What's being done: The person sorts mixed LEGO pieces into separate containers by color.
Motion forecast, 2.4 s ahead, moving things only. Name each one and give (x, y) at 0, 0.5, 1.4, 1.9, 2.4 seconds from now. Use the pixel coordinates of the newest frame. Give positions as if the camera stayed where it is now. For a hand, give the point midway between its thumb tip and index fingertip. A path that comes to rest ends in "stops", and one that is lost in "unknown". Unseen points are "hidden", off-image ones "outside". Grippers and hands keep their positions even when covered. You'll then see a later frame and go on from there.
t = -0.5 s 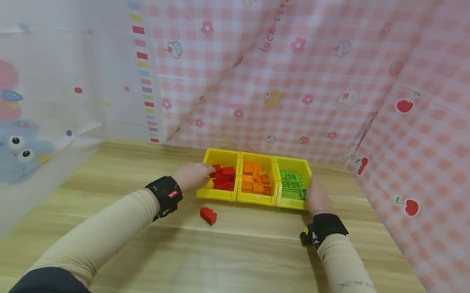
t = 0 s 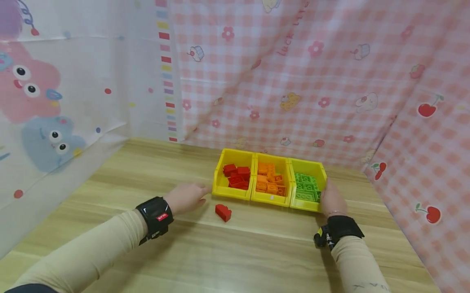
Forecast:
red LEGO brick: (223, 212) (224, 213) (231, 202) (235, 168) hidden
left hand: (209, 195) (223, 208) (233, 202) (235, 169) (232, 171)

